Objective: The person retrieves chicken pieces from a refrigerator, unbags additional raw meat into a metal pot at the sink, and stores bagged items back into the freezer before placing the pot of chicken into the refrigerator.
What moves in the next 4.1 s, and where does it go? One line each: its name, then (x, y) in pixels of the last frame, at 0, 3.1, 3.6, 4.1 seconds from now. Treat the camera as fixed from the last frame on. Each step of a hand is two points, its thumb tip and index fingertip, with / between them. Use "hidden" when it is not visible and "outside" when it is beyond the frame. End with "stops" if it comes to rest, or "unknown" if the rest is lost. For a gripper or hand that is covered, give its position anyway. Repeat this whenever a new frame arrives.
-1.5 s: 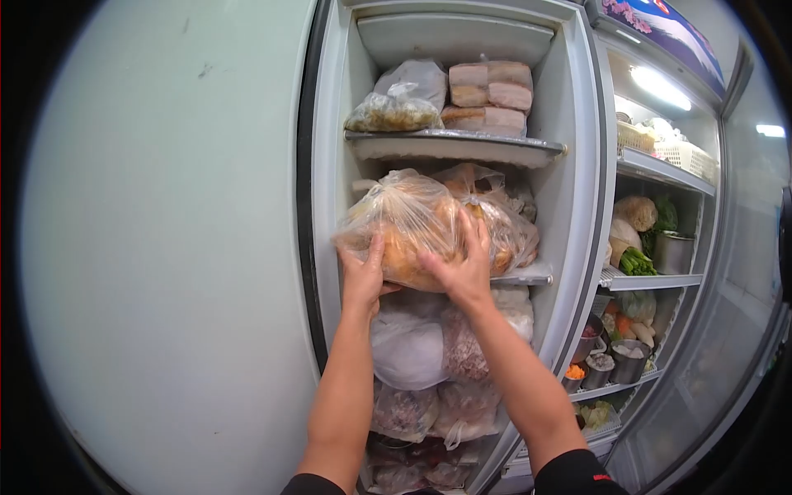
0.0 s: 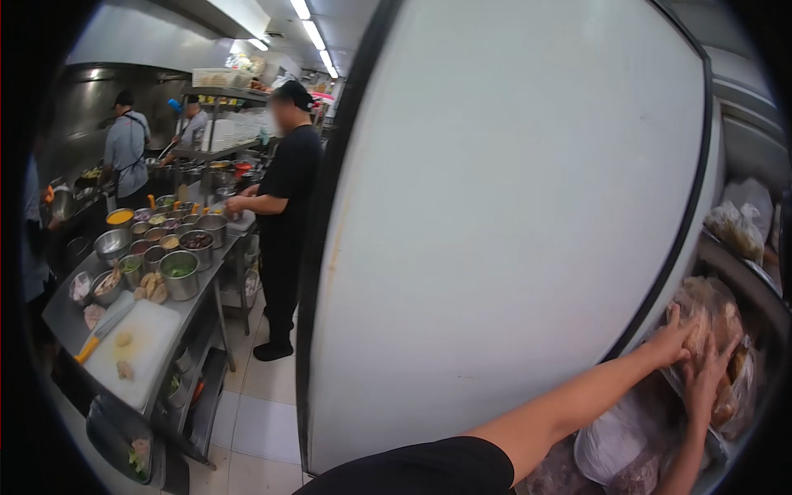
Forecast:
clear plastic bag of orange-brown meat: (703, 322) (673, 337) (685, 332) (695, 328)
solid grey freezer door with white lining: (507, 235) (507, 235) (493, 255) (479, 274)
left hand: (679, 358)/(694, 310) (271, 269)/(273, 230) unknown
right hand: (696, 367)/(716, 331) (555, 492)/(567, 492) unknown

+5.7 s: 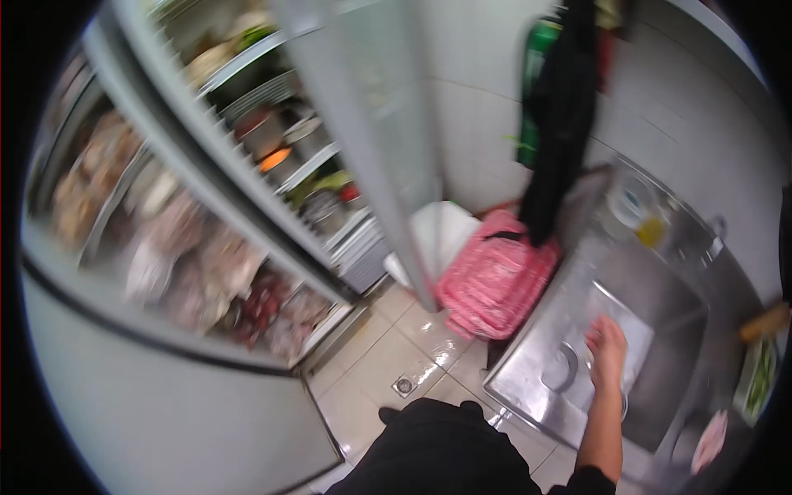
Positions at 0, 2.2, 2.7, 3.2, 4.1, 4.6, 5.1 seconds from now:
solid grey freezer door with white lining: (186, 402) hidden hidden (202, 427) stops
metal pot of raw chicken pieces: (703, 442) (703, 442) (703, 442) (601, 433) (329, 316) (349, 211) (332, 187)

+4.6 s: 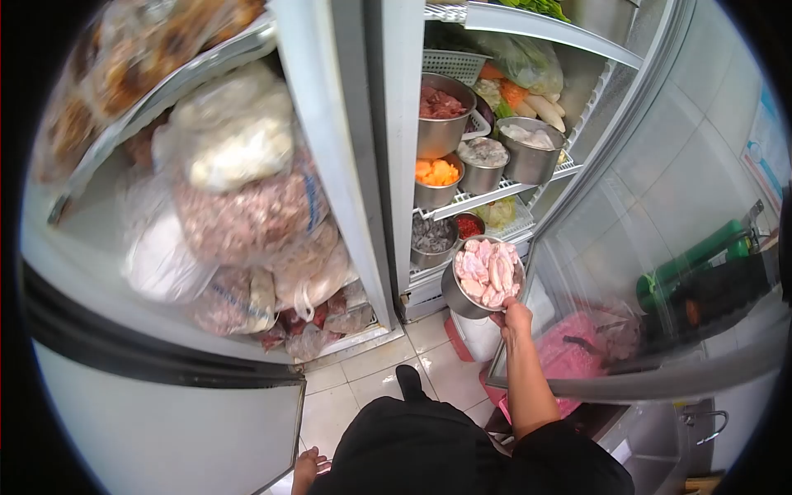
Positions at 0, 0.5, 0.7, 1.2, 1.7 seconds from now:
metal pot of raw chicken pieces: (484, 276) (465, 228) (435, 231) hidden hidden
left hand: (314, 448)/(315, 449) (322, 440)/(319, 434) (318, 437)/(312, 431) (331, 418)/(323, 412) (442, 262)/(427, 243)
right hand: (504, 301)/(502, 299) (477, 231)/(478, 233) (454, 221)/(454, 221) (455, 206)/(455, 203) (467, 207)/(458, 205)

